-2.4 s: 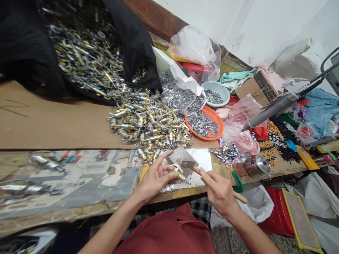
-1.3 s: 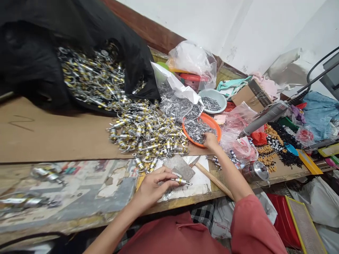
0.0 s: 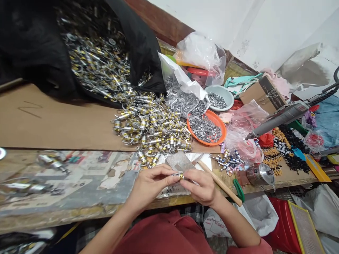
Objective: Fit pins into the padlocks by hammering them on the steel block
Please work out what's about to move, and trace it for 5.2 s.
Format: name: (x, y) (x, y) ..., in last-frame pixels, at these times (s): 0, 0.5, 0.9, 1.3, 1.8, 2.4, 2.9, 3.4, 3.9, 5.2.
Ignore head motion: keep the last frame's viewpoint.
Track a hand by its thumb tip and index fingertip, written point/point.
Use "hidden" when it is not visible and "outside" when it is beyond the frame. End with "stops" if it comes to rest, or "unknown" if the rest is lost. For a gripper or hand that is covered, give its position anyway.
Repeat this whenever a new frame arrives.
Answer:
wooden-handled hammer: (216, 179) (216, 179) (216, 179) (216, 179) (216, 179) (215, 182) (217, 184) (217, 184) (217, 184) (204, 186)
small metal pin: hidden hidden hidden hidden hidden hidden (181, 174) (188, 168) hidden hidden
left hand: (179, 178)/(179, 179) (180, 183)/(179, 166) (178, 180)/(176, 160) (179, 184)/(177, 160) (177, 183)/(174, 158) (178, 183)/(174, 159) (177, 183)/(175, 159) (179, 182)/(179, 164) (178, 183)/(178, 162) (179, 183)/(175, 158)
right hand: (188, 187)/(178, 186) (184, 183)/(180, 181) (210, 136)/(207, 135) (209, 136)/(208, 130) (183, 178)/(174, 179) (207, 176)/(199, 167) (198, 174)/(200, 163) (193, 168)/(186, 168) (184, 181)/(177, 180) (205, 188)/(199, 174)

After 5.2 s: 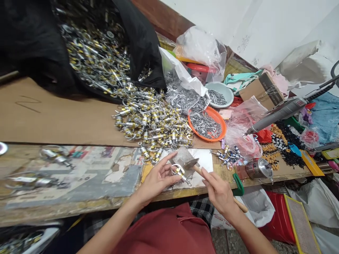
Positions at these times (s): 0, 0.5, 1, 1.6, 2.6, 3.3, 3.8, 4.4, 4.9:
wooden-handled hammer: (208, 178) (209, 169) (215, 176) stops
silver and gold padlock clasp: (181, 174) (132, 173) (58, 171) stops
silver and gold padlock clasp: hidden hidden (148, 155) (184, 171) (182, 172) (182, 175) (181, 175) (182, 178) (180, 175)
left hand: (183, 176)/(177, 153) (98, 159)/(93, 149) (143, 159)/(148, 156) (183, 170)/(184, 169) (176, 170)/(179, 169) (180, 173)/(179, 164) (182, 173)/(178, 157) (183, 174)/(177, 157) (181, 171)/(174, 154)
right hand: (207, 181)/(201, 168) (204, 169)/(203, 162) (210, 132)/(209, 132) (202, 142)/(198, 141) (186, 180)/(182, 177) (186, 179)/(181, 173) (214, 136)/(208, 134) (210, 135)/(210, 132) (206, 136)/(201, 134)

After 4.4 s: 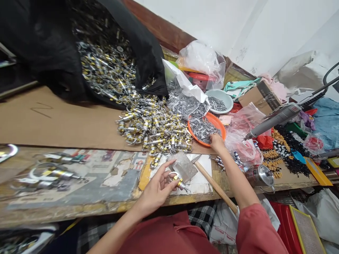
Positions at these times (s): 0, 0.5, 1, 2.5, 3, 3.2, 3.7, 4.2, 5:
wooden-handled hammer: (212, 183) (212, 183) (212, 183) (212, 183) (212, 183) (212, 183) (212, 183) (212, 183) (204, 181)
right hand: (209, 141)/(209, 138) (205, 141)/(201, 139) (187, 176)/(181, 179) (193, 240)/(187, 217) unknown

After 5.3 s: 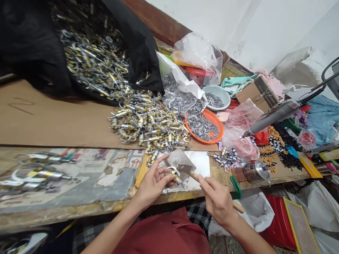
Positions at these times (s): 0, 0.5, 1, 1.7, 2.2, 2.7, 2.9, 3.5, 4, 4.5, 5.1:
wooden-handled hammer: (202, 181) (208, 171) (213, 178) stops
left hand: (177, 174)/(169, 156) (176, 175)/(176, 177) (176, 177)/(179, 177) (176, 180)/(181, 177) (173, 181)/(177, 183) (174, 184)/(178, 179) (177, 186)/(177, 169) (174, 177)/(173, 163) (174, 177)/(172, 163) (174, 176)/(171, 161) (174, 176)/(171, 160)
right hand: (206, 189)/(194, 176) (208, 156)/(204, 153) (208, 134)/(204, 132) (178, 182)/(176, 179) (189, 192)/(178, 186) (188, 185)/(179, 182) (184, 183)/(178, 178) (209, 134)/(208, 131) (208, 133)/(205, 132) (203, 133)/(201, 129) (189, 160)/(186, 155)

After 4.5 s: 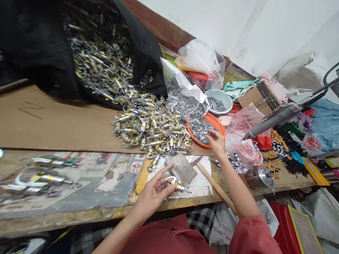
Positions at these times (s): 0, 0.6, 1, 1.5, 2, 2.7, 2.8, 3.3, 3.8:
small metal pin: hidden (188, 172) (191, 165) hidden hidden hidden hidden hidden hidden
right hand: (205, 137)/(203, 133) (191, 165)/(188, 161) (192, 166)/(191, 167) (191, 180)/(179, 179) (187, 180)/(176, 181) stops

